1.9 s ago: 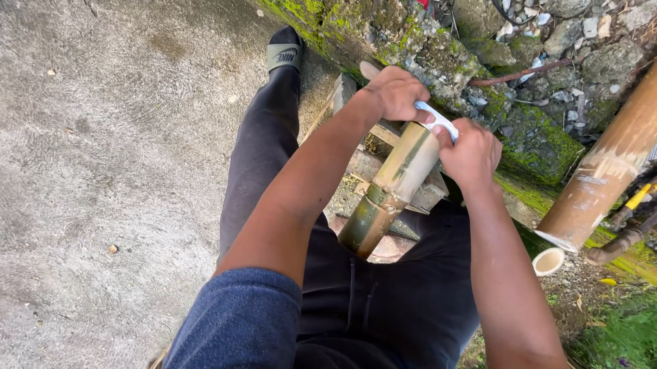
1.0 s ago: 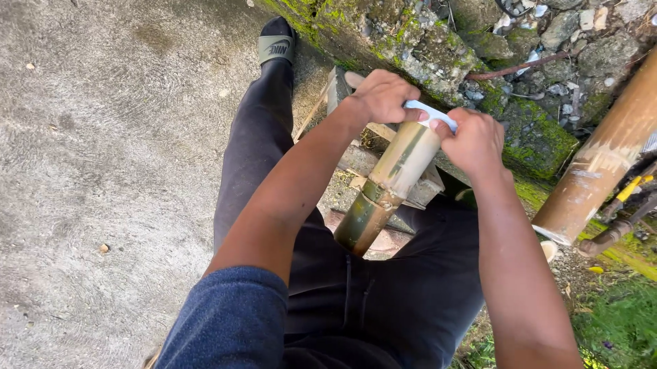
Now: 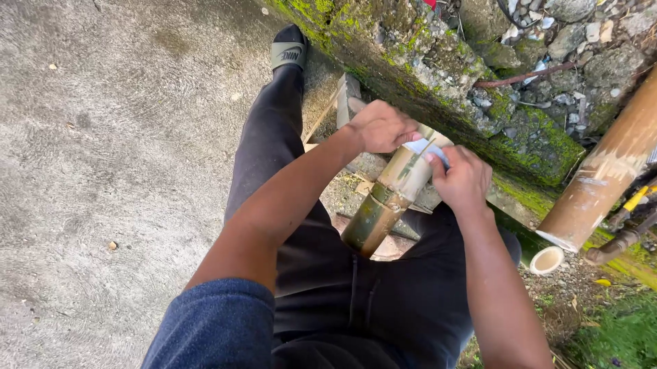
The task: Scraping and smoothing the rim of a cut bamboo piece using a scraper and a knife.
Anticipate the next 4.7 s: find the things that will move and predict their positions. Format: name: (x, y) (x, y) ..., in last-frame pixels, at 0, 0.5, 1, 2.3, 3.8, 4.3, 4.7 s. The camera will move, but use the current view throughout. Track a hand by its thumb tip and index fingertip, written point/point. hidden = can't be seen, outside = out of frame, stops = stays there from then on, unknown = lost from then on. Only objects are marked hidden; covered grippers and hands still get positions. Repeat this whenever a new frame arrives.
kitchen knife: (420, 147) (403, 183) (438, 131) (441, 128) (428, 147) (428, 140) (429, 141)
left hand: (418, 138)/(403, 134) (399, 175)/(387, 167) (440, 121)/(423, 115) (445, 117)/(427, 113) (427, 140)/(413, 135) (429, 133)/(413, 129) (428, 133)/(412, 129)
right hand: (428, 155)/(441, 158) (411, 191)/(423, 192) (450, 140)/(465, 141) (450, 137)/(465, 137) (437, 157)/(451, 158) (441, 150)/(454, 149) (441, 148)/(454, 147)

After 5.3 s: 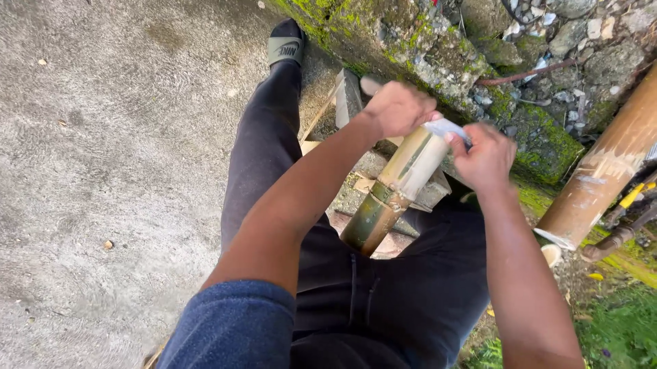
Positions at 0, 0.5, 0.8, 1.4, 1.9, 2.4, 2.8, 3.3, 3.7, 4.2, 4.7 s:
kitchen knife: (436, 126) (423, 147) (426, 135) (407, 169) (414, 157) (420, 147) (424, 134) (415, 152) (434, 120) stops
left hand: (438, 117)/(420, 113) (420, 140)/(409, 134) (425, 128)/(408, 122) (402, 161)/(392, 155) (406, 149)/(401, 142) (408, 139)/(408, 131) (415, 127)/(409, 122) (409, 144)/(402, 138) (436, 113)/(421, 106) stops
right hand: (448, 135)/(463, 137) (439, 152)/(450, 150) (436, 144)/(451, 145) (418, 177)/(430, 178) (424, 161)/(435, 163) (431, 150)/(443, 152) (435, 146)/(446, 150) (422, 161)/(436, 163) (445, 131)/(460, 133) stops

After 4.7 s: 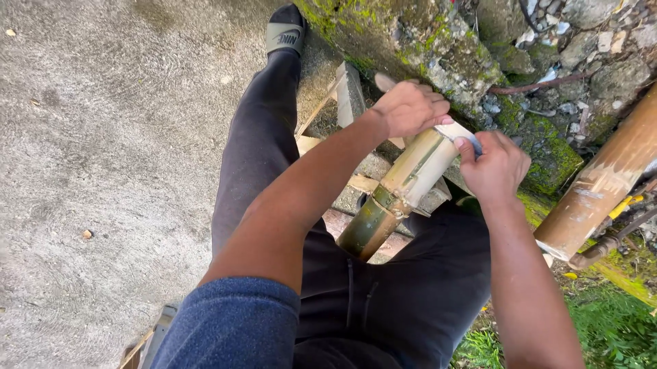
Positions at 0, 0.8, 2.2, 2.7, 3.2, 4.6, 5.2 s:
kitchen knife: (450, 129) (435, 135) (449, 132) (438, 144) (454, 132) (442, 127) (446, 125)
left hand: (449, 123)/(434, 112) (436, 129)/(420, 122) (448, 126)/(432, 117) (437, 136)/(421, 128) (457, 125)/(441, 114) (444, 121)/(428, 111) (445, 118)/(428, 110)
right hand: (460, 137)/(474, 140) (446, 144)/(462, 144) (459, 142)/(474, 142) (448, 157)/(459, 156) (466, 143)/(480, 147) (454, 137)/(469, 142) (456, 134)/(471, 138)

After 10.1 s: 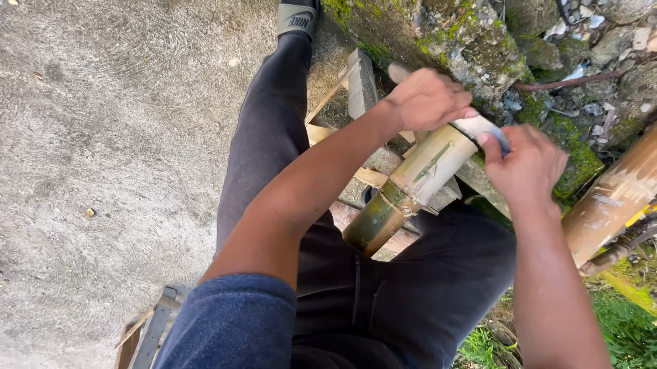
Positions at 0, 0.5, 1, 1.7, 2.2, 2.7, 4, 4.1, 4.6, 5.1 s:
kitchen knife: (469, 125) (462, 135) (461, 134) (446, 143) (459, 126) (453, 137) (436, 151) (436, 157) (499, 126) (471, 207)
left hand: (473, 118)/(454, 104) (462, 129)/(442, 120) (460, 127)/(443, 119) (454, 116)/(424, 133) (469, 101)/(435, 117) (459, 112)/(429, 124) (440, 126)/(415, 134) (438, 137)/(408, 145) (505, 112)/(446, 127) (467, 232)/(452, 228)
right hand: (487, 136)/(502, 140) (474, 142)/(490, 143) (473, 142)/(490, 143) (461, 152)/(475, 152) (469, 135)/(487, 138) (465, 145)/(478, 144) (439, 161)/(455, 162) (442, 165)/(457, 166) (599, 185)/outside (414, 264)/(442, 239)

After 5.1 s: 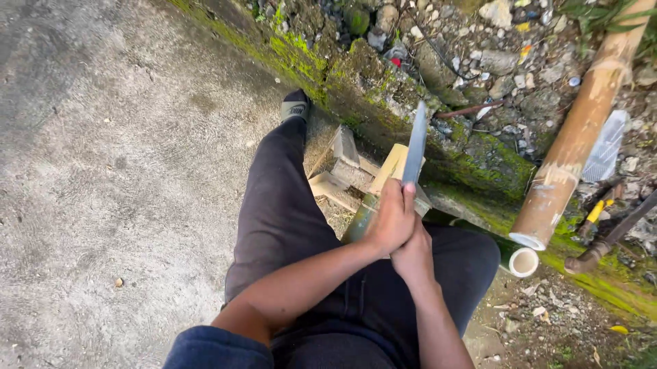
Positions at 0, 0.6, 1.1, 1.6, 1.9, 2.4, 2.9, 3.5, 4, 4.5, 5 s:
kitchen knife: (412, 172) (441, 214) (440, 188) (408, 151) (410, 152) (406, 152) (406, 148) (406, 147) (408, 150) (405, 160) (407, 153)
left hand: (410, 184)/(405, 191) (379, 237)/(380, 205) (397, 243)/(387, 215) (383, 134)/(383, 118) (391, 142)/(384, 140) (389, 146)/(384, 146) (390, 147)/(387, 144) (390, 148)/(387, 146) (391, 149)/(388, 147) (390, 159)/(387, 156) (388, 152)/(386, 149)
right hand: (387, 230)/(402, 205) (437, 230)/(438, 216) (443, 183)/(437, 185) (399, 151)/(423, 156) (400, 152)/(424, 158) (398, 153)/(421, 156) (398, 150)/(420, 153) (397, 151)/(418, 154) (399, 157)/(417, 157) stops

